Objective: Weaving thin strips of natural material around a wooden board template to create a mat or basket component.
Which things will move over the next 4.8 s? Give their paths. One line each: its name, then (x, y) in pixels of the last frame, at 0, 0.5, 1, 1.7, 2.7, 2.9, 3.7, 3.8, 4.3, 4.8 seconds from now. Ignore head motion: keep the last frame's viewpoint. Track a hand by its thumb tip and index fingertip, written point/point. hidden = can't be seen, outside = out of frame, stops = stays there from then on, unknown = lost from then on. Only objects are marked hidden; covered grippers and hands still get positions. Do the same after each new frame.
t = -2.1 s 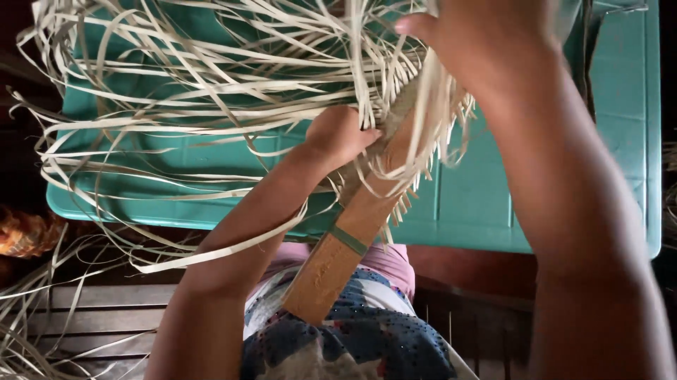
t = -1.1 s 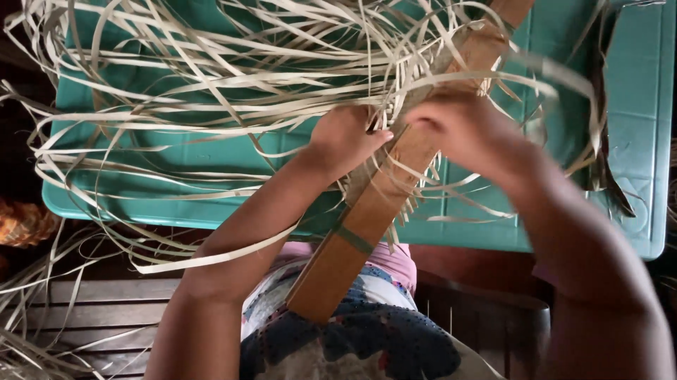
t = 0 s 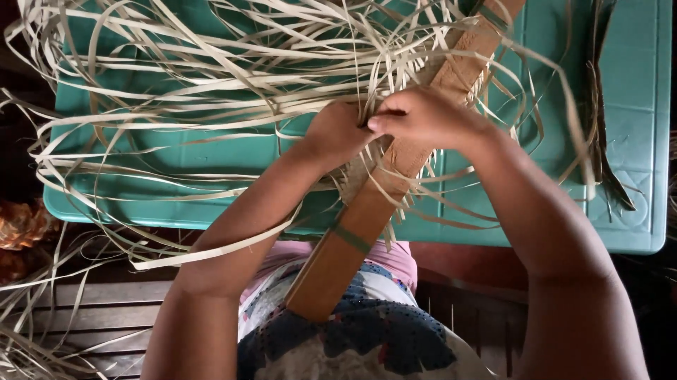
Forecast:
partly woven bunch of pale leaf strips: (370, 100) (371, 100) (377, 100) (367, 100) (391, 100) (389, 99) (370, 106) (371, 104) (382, 68) (366, 109)
left hand: (383, 119)/(356, 140) (384, 114)/(354, 136) (378, 151)/(361, 138) (239, 138)/(226, 119) (365, 150)/(380, 132) (345, 153)/(348, 141) (287, 224)/(313, 231) (255, 218)/(266, 219) (253, 273)/(268, 288) (350, 131)/(333, 133)
right hand: (375, 126)/(384, 135) (380, 141)/(374, 139) (403, 99)/(406, 112) (382, 110)/(413, 127) (337, 29)/(386, 17) unknown

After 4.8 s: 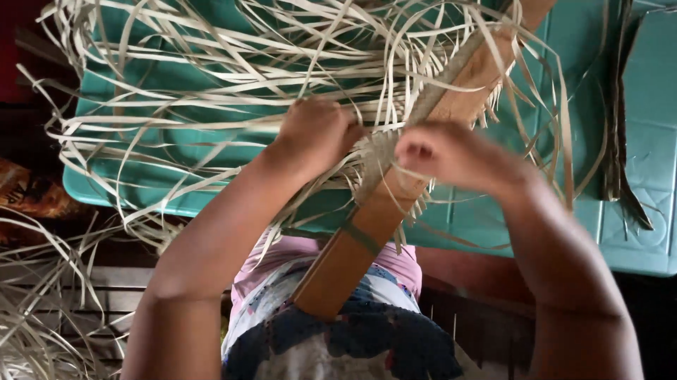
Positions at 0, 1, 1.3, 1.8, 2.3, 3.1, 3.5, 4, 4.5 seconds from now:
partly woven bunch of pale leaf strips: (381, 111) (370, 98) (368, 100) (369, 109) (366, 108) (373, 104) (375, 106) (371, 95) (371, 96)
left hand: (363, 132)/(346, 133) (359, 135)/(361, 133) (356, 133)/(358, 134) (356, 132)/(355, 140) (356, 129)/(356, 140) (362, 129)/(357, 138) (364, 132)/(361, 134) (367, 126)/(362, 134) (360, 130)/(353, 142)
right hand: (402, 160)/(401, 161) (364, 126)/(363, 121) (367, 122)/(367, 116) (364, 151)/(370, 152) (367, 172)/(374, 171) (377, 150)/(376, 147) (365, 151)/(376, 153) (372, 116)/(370, 121) (372, 109)/(375, 114)

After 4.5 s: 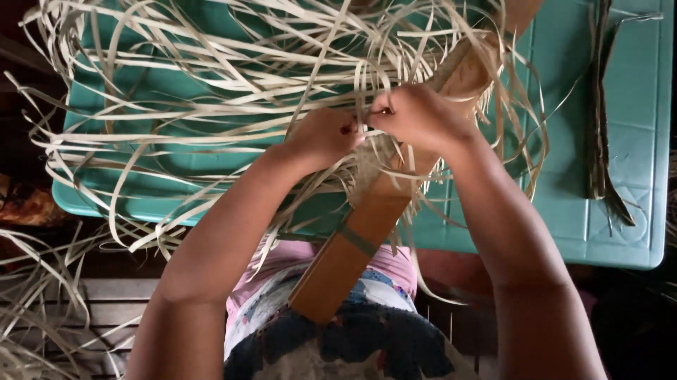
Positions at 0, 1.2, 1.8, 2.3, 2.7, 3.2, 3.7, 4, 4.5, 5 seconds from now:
partly woven bunch of pale leaf strips: (368, 100) (372, 110) (371, 106) (373, 109) (370, 104) (370, 105) (377, 108) stops
left hand: (358, 133)/(351, 145) (366, 133)/(349, 144) (357, 131)/(346, 138) (370, 133)/(355, 142) (364, 129)/(357, 140) (365, 128)/(360, 139) (375, 126)/(357, 138) (380, 126)/(357, 140) (378, 118)/(358, 136) (374, 124)/(375, 126)
right hand: (370, 113)/(373, 117) (439, 83)/(431, 90) (387, 128)/(390, 123) (429, 38)/(416, 46) (381, 118)/(390, 116) (380, 118)/(382, 116) (406, 106)/(415, 108) (380, 152)/(413, 154) (392, 150)/(401, 154) (393, 133)/(393, 129)

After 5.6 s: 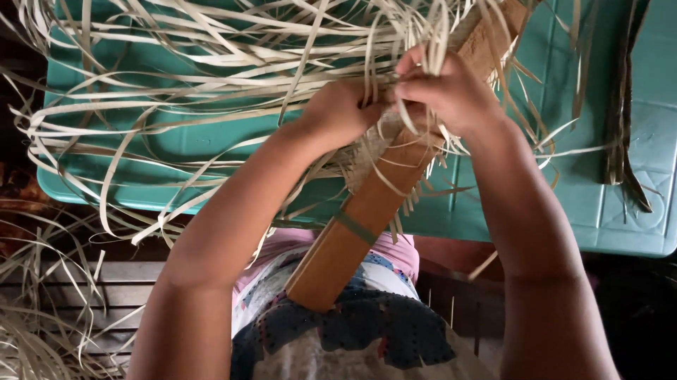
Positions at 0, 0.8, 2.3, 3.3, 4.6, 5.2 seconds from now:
partly woven bunch of pale leaf strips: (379, 87) (380, 84) (385, 87) (385, 84) (386, 74) (388, 87)
left hand: (384, 105)/(380, 118) (382, 96)/(372, 119) (383, 107)/(360, 117) (383, 102)/(371, 118) (389, 90)/(384, 116) (395, 131)/(400, 135)
right hand: (397, 91)/(399, 83) (402, 82)/(406, 98) (391, 128)/(396, 120) (403, 118)/(431, 131) (404, 89)/(410, 92) (403, 146)/(405, 142)

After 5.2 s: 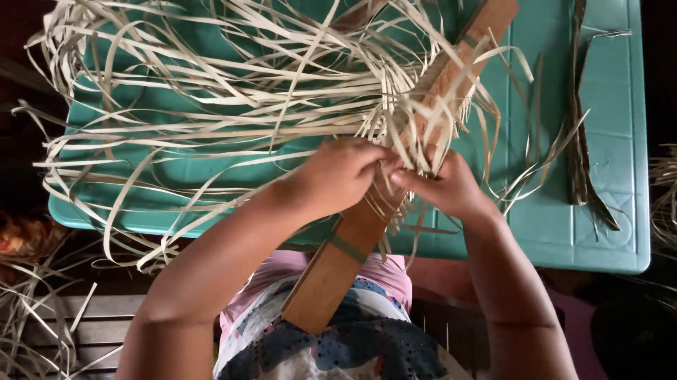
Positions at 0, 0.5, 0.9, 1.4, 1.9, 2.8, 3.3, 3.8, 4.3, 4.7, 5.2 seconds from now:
wooden board with green bands: (387, 195) (387, 195) (387, 195) (387, 195) (387, 195) (400, 185) (392, 185) (388, 180) (390, 176) (390, 173) (397, 161)
partly woven bunch of pale leaf strips: (370, 121) (361, 146) (355, 144) (359, 128) (385, 99) (357, 138) (365, 134) (349, 130) (369, 135) (354, 129) (350, 131)
left hand: (378, 158)/(382, 162) (387, 95)/(395, 103) (393, 83)/(407, 65) (314, 15)/(354, 47) (386, 117)/(385, 76) (378, 243)/(400, 177) outside (234, 3)/(235, 47) (351, 100)/(365, 80) (266, 3)/(278, 13) (398, 219)/(396, 177)
right hand: (385, 171)/(387, 167) (437, 209)/(367, 177) (489, 279)/(418, 242) (479, 264)/(443, 207) (440, 188)/(415, 175) (414, 167)/(397, 161) (440, 198)/(443, 194) (459, 114)/(522, 47) (430, 164)/(423, 151) (469, 161)/(468, 136) (487, 145)/(489, 134)

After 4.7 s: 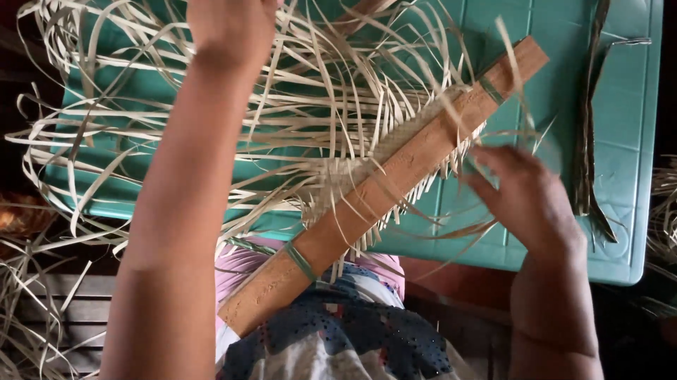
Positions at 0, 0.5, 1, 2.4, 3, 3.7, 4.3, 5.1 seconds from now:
wooden board with green bands: (383, 185) (392, 171) (391, 178) (395, 180) (388, 203) stops
partly woven bunch of pale leaf strips: (349, 135) (346, 136) (330, 140) (331, 142) (353, 137) (378, 151) (366, 171) (345, 128)
left hand: outside/(275, 7) (386, 233)/(388, 189) (385, 224)/(389, 206) (388, 225)/(389, 209) (359, 175)/(363, 170) (367, 158)/(388, 138) (334, 100)/(342, 36) (381, 177)/(390, 163)
right hand: (465, 181)/(467, 154) (487, 161)/(490, 150) (366, 142)/(354, 144) (364, 158)/(367, 156) (384, 163)/(373, 162) (372, 170)/(371, 166) (371, 192)/(356, 191) (379, 153)/(371, 148)

